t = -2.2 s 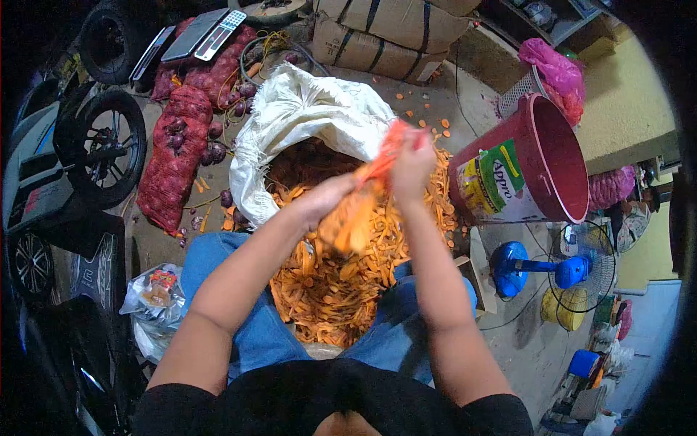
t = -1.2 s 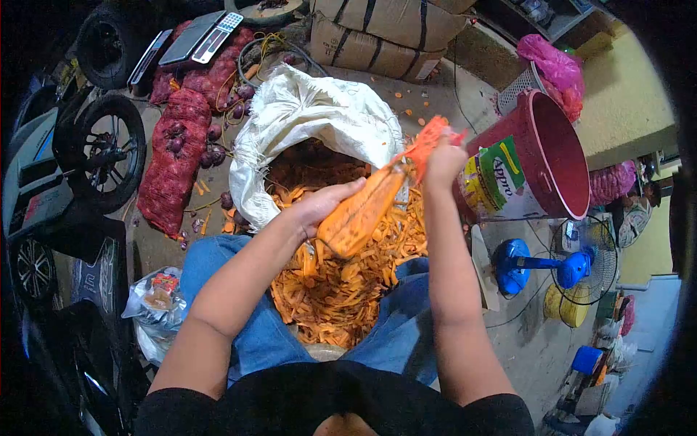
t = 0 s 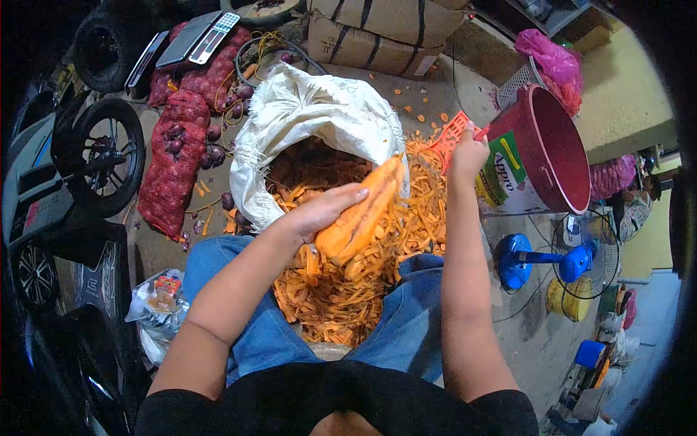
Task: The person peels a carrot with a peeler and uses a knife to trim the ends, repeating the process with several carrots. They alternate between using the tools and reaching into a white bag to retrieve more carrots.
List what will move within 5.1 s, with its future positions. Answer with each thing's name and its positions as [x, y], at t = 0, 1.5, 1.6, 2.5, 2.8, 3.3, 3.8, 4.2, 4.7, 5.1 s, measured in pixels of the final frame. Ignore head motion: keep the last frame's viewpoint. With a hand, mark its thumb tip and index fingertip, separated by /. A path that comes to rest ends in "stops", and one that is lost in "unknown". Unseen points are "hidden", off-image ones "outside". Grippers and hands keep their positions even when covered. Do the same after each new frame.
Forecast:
large orange carrot: [360, 213] [335, 203] [330, 192] [343, 192] [340, 193] [337, 198] [335, 214] [329, 189] [347, 168] [343, 157]
orange-red plastic peeler: [446, 142] [390, 201] [382, 210] [382, 229] [377, 220] [370, 201] [392, 204] [380, 190] [379, 203] [383, 192]
red-handled knife: [482, 132] [386, 160] [371, 172] [361, 192] [360, 187] [363, 175] [393, 166] [380, 152] [384, 165] [397, 154]
left hand: [370, 193]/[378, 201] [350, 206]/[348, 188] [345, 194]/[346, 180] [356, 206]/[355, 165] [355, 213]/[349, 167] [351, 213]/[348, 176] [345, 237]/[347, 191] [344, 203]/[339, 169] [360, 185]/[354, 146] [339, 175]/[339, 140]
right hand: [470, 122]/[464, 129] [398, 179]/[404, 179] [386, 185]/[391, 182] [382, 203]/[385, 199] [375, 196]/[384, 191] [371, 184]/[379, 179] [392, 187]/[400, 189] [389, 171]/[394, 170] [386, 184]/[387, 178] [390, 167]/[395, 169]

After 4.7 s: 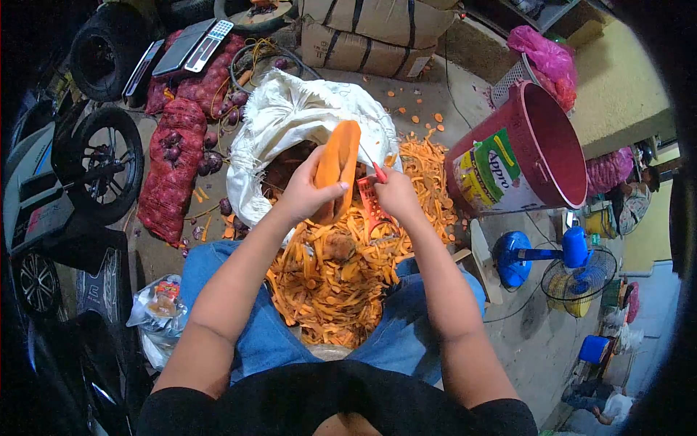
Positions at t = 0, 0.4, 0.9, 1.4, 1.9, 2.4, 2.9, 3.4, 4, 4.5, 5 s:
large orange carrot: [335, 170] [331, 159] [336, 162] [334, 166] [339, 167] [345, 187] [340, 154] [349, 164] [350, 174] [352, 181] [378, 209]
orange-red plastic peeler: [371, 204] [374, 193] [369, 197] [356, 221] [366, 204] [386, 191] [385, 189] [393, 201] [392, 209] [385, 207] [358, 238]
red-handled knife: [375, 167] [386, 154] [374, 160] [361, 189] [382, 149] [392, 142] [393, 151] [386, 170] [390, 177] [387, 174] [395, 162]
left hand: [348, 187]/[342, 148] [329, 177]/[328, 143] [332, 184]/[331, 144] [355, 189]/[336, 150] [292, 147]/[338, 142] [347, 217]/[353, 186] [341, 196]/[345, 160] [349, 205]/[349, 155] [344, 215]/[347, 162] [345, 220]/[344, 167] [365, 234]/[379, 188]
right hand: [377, 185]/[379, 180] [379, 168]/[385, 170] [374, 174]/[380, 173] [350, 199]/[351, 201] [362, 161]/[355, 159] [379, 151]/[378, 149] [387, 161]/[392, 158] [394, 178]/[393, 166] [392, 185]/[390, 175] [378, 181]/[374, 169] [363, 191]/[349, 190]

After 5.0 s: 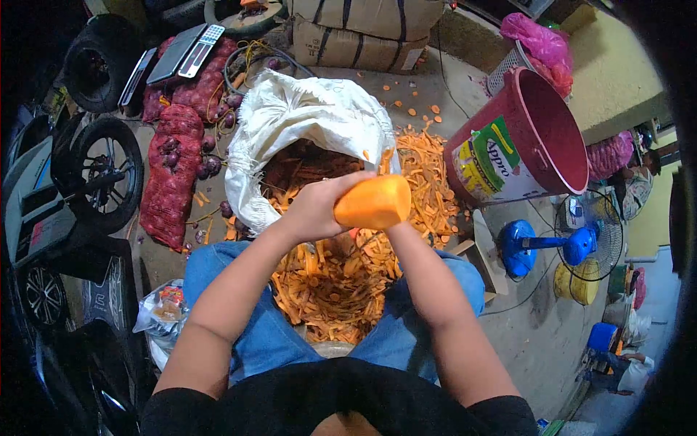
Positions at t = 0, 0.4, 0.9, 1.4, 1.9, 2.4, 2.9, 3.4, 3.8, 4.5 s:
large orange carrot: [372, 203] [333, 162] [343, 168] [335, 173] [313, 152] stops
orange-red plastic peeler: [356, 233] [337, 234] [383, 189] [382, 167] [369, 202] [361, 205] [365, 209] [368, 213] [370, 216] [362, 209]
red-handled knife: [390, 155] [396, 146] [403, 135] [407, 123] [352, 177] [337, 185] [343, 183] [342, 187] [343, 180] [345, 176]
left hand: [361, 228]/[373, 181] [350, 185]/[330, 144] [292, 146]/[324, 148] [325, 161]/[355, 171] [292, 133]/[324, 133] [291, 132]/[324, 136] [287, 138]/[322, 138] [297, 136]/[327, 143] [293, 135]/[323, 142] [296, 137]/[318, 139]
right hand: [359, 186]/[345, 185] [319, 194]/[313, 193] [373, 143]/[366, 144] [387, 135]/[380, 140] [365, 184]/[369, 174] [357, 186]/[363, 181] [358, 178]/[366, 175] [355, 184]/[366, 178] [358, 181]/[362, 173] [358, 181]/[359, 173]

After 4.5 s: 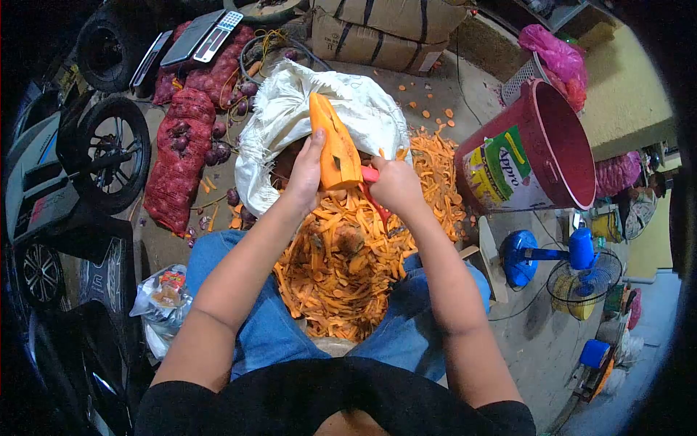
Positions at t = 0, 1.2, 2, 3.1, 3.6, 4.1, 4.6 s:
large orange carrot: [335, 146] [334, 154] [337, 177] [337, 174] [330, 163] [336, 167] [369, 214]
orange-red plastic peeler: [377, 207] [373, 205] [374, 196] [381, 195] [378, 216] [385, 225] [398, 201]
red-handled knife: [362, 172] [359, 167] [365, 159] [382, 153] [351, 181] [354, 191] [390, 151]
left hand: [318, 129]/[338, 133] [324, 135]/[347, 147] [323, 154]/[347, 163] [324, 151]/[350, 164] [316, 137]/[346, 149] [322, 142]/[348, 155] [361, 187]/[382, 204]
right hand: [375, 179]/[376, 170] [370, 179]/[370, 169] [369, 170]/[369, 163] [378, 173]/[383, 179] [375, 189]/[378, 185] [373, 191]/[382, 189] [392, 165]/[401, 167]

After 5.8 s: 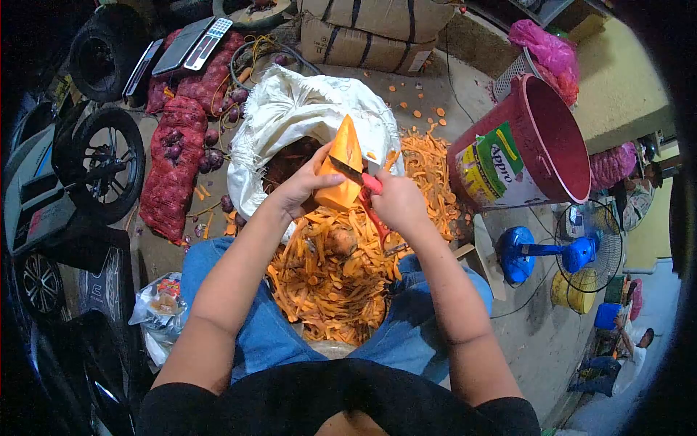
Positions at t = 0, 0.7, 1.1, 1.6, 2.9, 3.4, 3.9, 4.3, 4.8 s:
large orange carrot: [342, 166] [343, 172] [341, 184] [332, 158] [333, 175] [334, 170] [325, 188] [327, 165] [316, 158]
orange-red plastic peeler: [376, 220] [378, 221] [401, 183] [371, 218] [389, 187] [386, 207] [383, 201] [364, 200] [353, 203]
red-handled knife: [360, 178] [361, 179] [413, 151] [351, 181] [392, 144] [377, 168] [376, 159] [358, 163] [371, 151]
left hand: [343, 177]/[343, 144] [344, 199]/[351, 153] [340, 212]/[349, 164] [334, 182]/[333, 134] [326, 151]/[340, 159] [330, 145]/[345, 150] [342, 162]/[345, 171] [335, 174]/[325, 164] [298, 139]/[311, 130]
right hand: [376, 191]/[382, 187] [375, 186]/[384, 184] [407, 162]/[410, 167] [367, 191]/[373, 189] [390, 157]/[396, 163] [388, 183]/[392, 182] [381, 173]/[387, 173] [360, 175]/[367, 174] [351, 164]/[346, 173]

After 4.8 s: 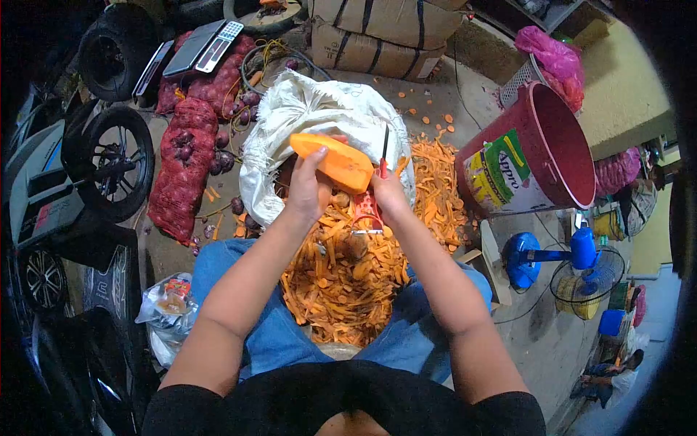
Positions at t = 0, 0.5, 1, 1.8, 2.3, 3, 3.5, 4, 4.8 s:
large orange carrot: [333, 161] [331, 184] [334, 178] [337, 170] [345, 183] [339, 185] [367, 217] [345, 199] [351, 199]
orange-red plastic peeler: [366, 207] [369, 185] [377, 214] [379, 226] [383, 211] [402, 161] [389, 164] [365, 177] [442, 138]
red-handled knife: [384, 156] [381, 149] [363, 174] [354, 191] [369, 170] [439, 122] [423, 142] [408, 143] [483, 129]
left hand: [317, 143]/[329, 135] [298, 148]/[329, 156] [319, 155]/[343, 161] [324, 148]/[350, 161] [335, 156]/[361, 168] [330, 159]/[359, 171] [363, 188]/[381, 202] [342, 172]/[366, 180] [352, 190]/[358, 186]
right hand: [365, 169]/[360, 177] [367, 160]/[367, 164] [376, 193]/[376, 188] [374, 200]/[380, 195] [386, 186]/[392, 182] [415, 126]/[407, 138] [413, 133]/[410, 138] [391, 138]/[384, 148] [466, 116]/[451, 121]

